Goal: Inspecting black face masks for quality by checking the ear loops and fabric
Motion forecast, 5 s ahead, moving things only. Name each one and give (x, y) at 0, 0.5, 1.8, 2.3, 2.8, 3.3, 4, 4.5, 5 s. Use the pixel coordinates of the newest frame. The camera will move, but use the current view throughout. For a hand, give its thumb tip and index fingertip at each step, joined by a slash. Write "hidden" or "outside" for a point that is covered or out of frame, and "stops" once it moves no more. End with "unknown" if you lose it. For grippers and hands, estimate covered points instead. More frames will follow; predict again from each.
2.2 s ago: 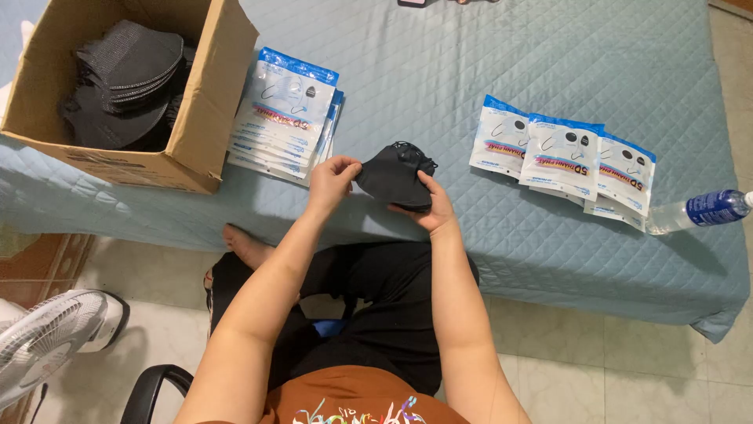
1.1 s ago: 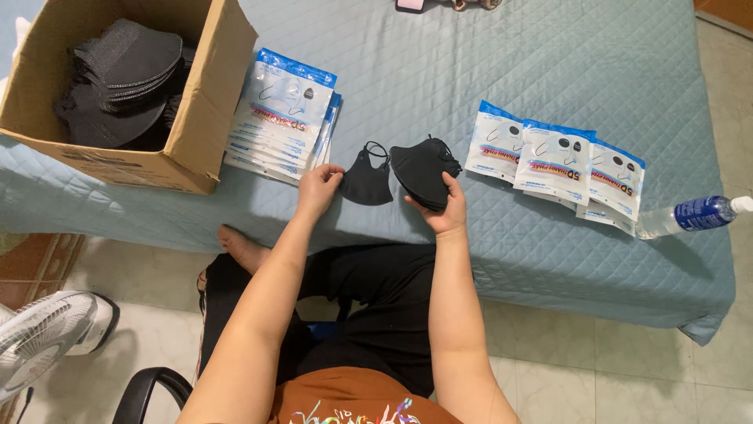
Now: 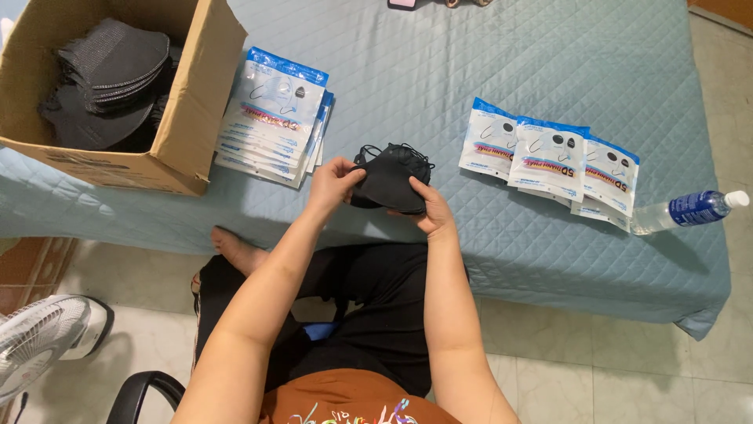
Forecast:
stack of black face masks: (400, 183) (438, 168) (418, 171) (399, 182) (398, 182) (438, 168) (430, 171) (413, 173) (397, 187)
black face mask: (388, 180) (369, 142) (367, 186) (362, 196) (362, 196) (362, 196) hidden hidden hidden
black face mask: hidden hidden hidden (391, 181) (388, 180) (374, 142) (367, 184) (363, 195) (363, 195)
left hand: (363, 173)/(358, 174) (341, 144)/(339, 143) (345, 180)/(344, 174) (362, 170)/(357, 165) (359, 172)/(357, 174) (343, 147)/(343, 142) (346, 182)/(346, 176) (342, 183)/(341, 178) (360, 174)/(356, 172)
right hand: (409, 179)/(400, 174) (448, 167)/(438, 170) (437, 170)/(425, 170) (410, 178)/(400, 176) (407, 181)/(398, 177) (450, 169)/(441, 171) (443, 170)/(436, 171) (430, 174)/(421, 171) (405, 182)/(398, 178)

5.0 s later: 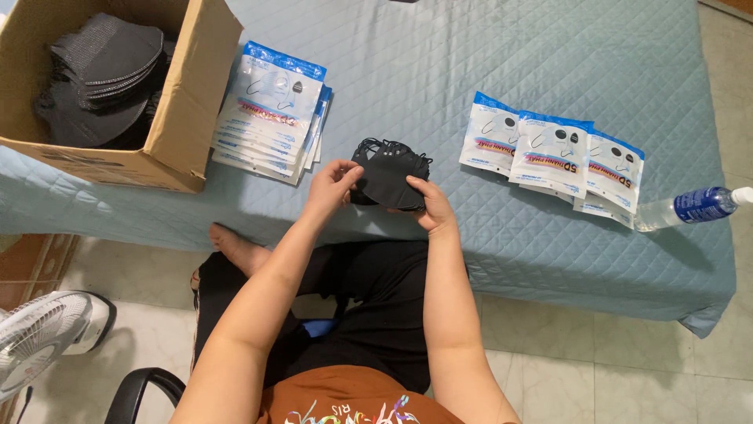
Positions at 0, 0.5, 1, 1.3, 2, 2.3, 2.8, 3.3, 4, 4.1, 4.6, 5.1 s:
stack of black face masks: (398, 181) (398, 184) (435, 164) (433, 165) (420, 167) (413, 167) (398, 178) (399, 179) (429, 164) (429, 166) (427, 182) (428, 198)
black face mask: (389, 180) (383, 181) (366, 158) (363, 178) (362, 185) (362, 185) (362, 185) hidden hidden hidden hidden hidden
black face mask: hidden hidden hidden hidden hidden hidden (390, 177) (379, 177) (362, 177) stops
left hand: (360, 169)/(357, 167) (356, 177)/(354, 175) (342, 155)/(341, 152) (343, 174)/(343, 170) (341, 175)/(342, 170) (341, 174)/(340, 167) (363, 170)/(356, 167) (353, 170)/(352, 170) (342, 177)/(335, 166) (338, 181)/(333, 166) (301, 267)/(301, 255) (270, 258)/(252, 240)
right hand: (406, 177)/(398, 173) (402, 176)/(398, 173) (448, 162)/(440, 166) (446, 163)/(439, 166) (437, 168)/(431, 166) (430, 169)/(423, 166) (404, 175)/(400, 171) (405, 177)/(404, 172) (440, 164)/(436, 165) (439, 166)/(435, 166) (438, 184)/(435, 179) (438, 200)/(436, 194)

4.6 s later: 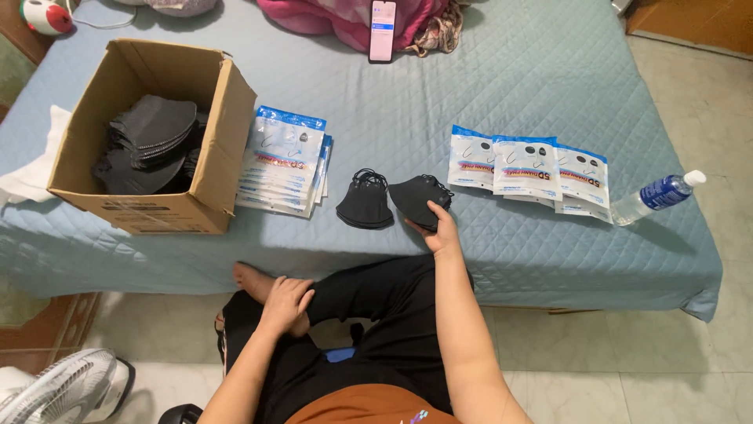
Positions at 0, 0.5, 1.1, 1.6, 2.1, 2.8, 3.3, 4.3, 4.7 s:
stack of black face masks: (419, 200) (422, 214) (414, 215) (407, 218) (402, 219) (401, 222) (399, 223) (411, 215) (421, 205)
black face mask: hidden hidden hidden hidden hidden hidden hidden (397, 207) (380, 173)
left hand: (315, 292)/(314, 281) (287, 285)/(269, 271) (308, 308)/(283, 281) (313, 329)/(310, 282) (320, 324)/(309, 284) (300, 320)/(306, 286) (308, 308)/(310, 293) (355, 219)/(354, 216) (339, 188)/(339, 185)
right hand: (428, 200)/(426, 198) (431, 214)/(428, 210) (425, 214)/(420, 210) (418, 217)/(413, 216) (416, 219)/(408, 217) (412, 223)/(404, 221) (408, 224)/(403, 222) (409, 213)/(407, 208) (426, 206)/(428, 204)

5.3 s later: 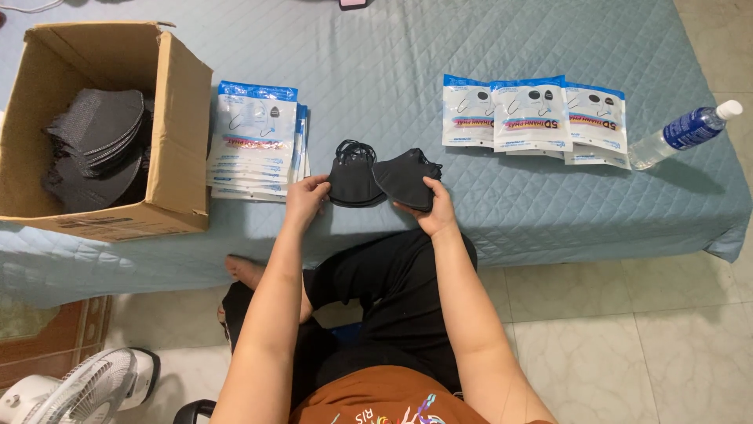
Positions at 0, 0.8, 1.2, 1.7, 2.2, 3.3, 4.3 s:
stack of black face masks: (407, 180) (392, 184) (394, 188) (405, 184) (415, 177) (398, 185) (391, 190)
black face mask: hidden hidden (380, 189) (370, 182) (355, 174) (351, 178) (347, 165)
left hand: (328, 185)/(328, 178) (324, 184)/(325, 178) (357, 186)/(349, 181) (344, 180)/(343, 178) (331, 178)/(329, 171) (331, 182)/(334, 172) (355, 185)/(354, 182)
right hand: (423, 176)/(413, 173) (402, 185)/(399, 178) (396, 187)/(394, 180) (398, 184)/(399, 177) (420, 171)/(422, 168) (410, 177)/(401, 175) (397, 187)/(394, 177)

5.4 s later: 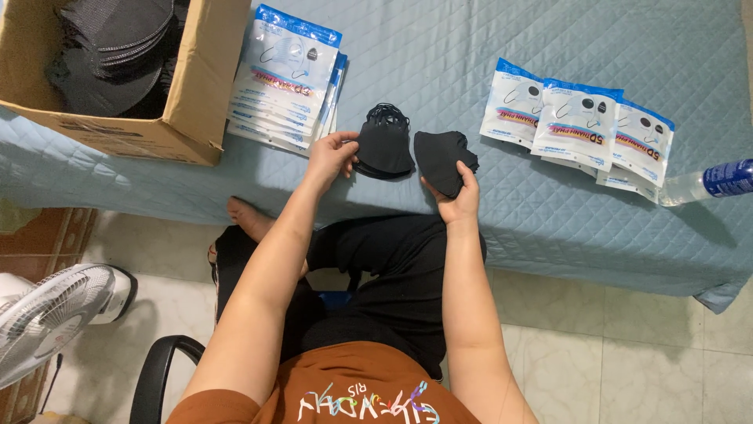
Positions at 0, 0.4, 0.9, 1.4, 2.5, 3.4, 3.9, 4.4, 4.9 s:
stack of black face masks: (444, 161) (418, 166) (421, 163) (414, 167) (443, 158) (423, 159) (410, 169) (438, 161) (435, 162)
black face mask: hidden hidden hidden (405, 162) (381, 145) (380, 140) (380, 140) hidden hidden
black face mask: hidden hidden hidden hidden hidden hidden (408, 170) (391, 137) (385, 150)
left hand: (357, 144)/(357, 135) (355, 141)/(355, 137) (350, 143)/(353, 138) (381, 155)/(376, 153) (357, 146)/(355, 134) (355, 146)/(355, 138) (378, 155)/(375, 152) (356, 130)/(354, 128) (355, 143)/(353, 136)
right hand: (458, 158)/(451, 158) (432, 165)/(430, 160) (435, 161)/(429, 155) (423, 169)/(422, 159) (450, 160)/(451, 156) (432, 166)/(433, 155) (425, 166)/(422, 159) (445, 159)/(442, 154) (451, 158)/(441, 156)

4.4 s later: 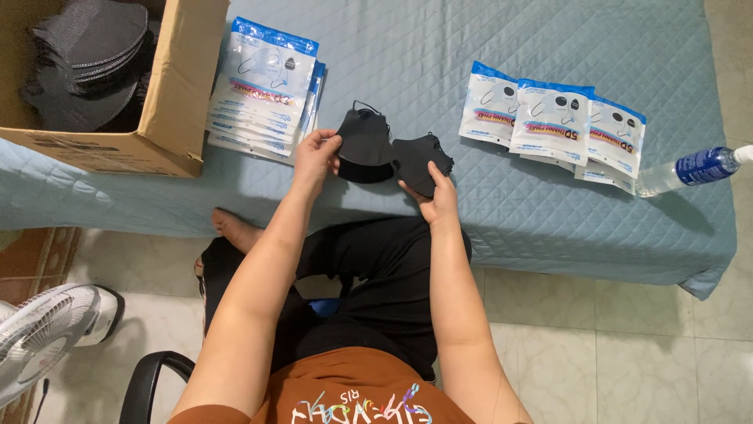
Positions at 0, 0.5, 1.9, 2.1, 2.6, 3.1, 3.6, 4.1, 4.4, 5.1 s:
stack of black face masks: (421, 164) (419, 165) (399, 172) (412, 165) (399, 171) (393, 171) (425, 158) (430, 159) (427, 159) (422, 159)
black face mask: hidden hidden hidden hidden (389, 170) (384, 169) (367, 129) (361, 151) stops
left hand: (339, 137)/(338, 135) (339, 150)/(337, 143) (366, 183)/(352, 142) (368, 182)/(353, 143) (373, 167)/(366, 150) (357, 161)/(357, 159) (336, 131)/(338, 124) (334, 150)/(335, 142) stops
right hand: (429, 161)/(425, 156) (434, 160)/(425, 158) (409, 166)/(402, 163) (431, 157)/(417, 157) (410, 167)/(405, 162) (405, 169)/(400, 164) (431, 160)/(430, 157) (439, 159)/(439, 158) (437, 159)/(436, 159) (432, 160)/(431, 157)

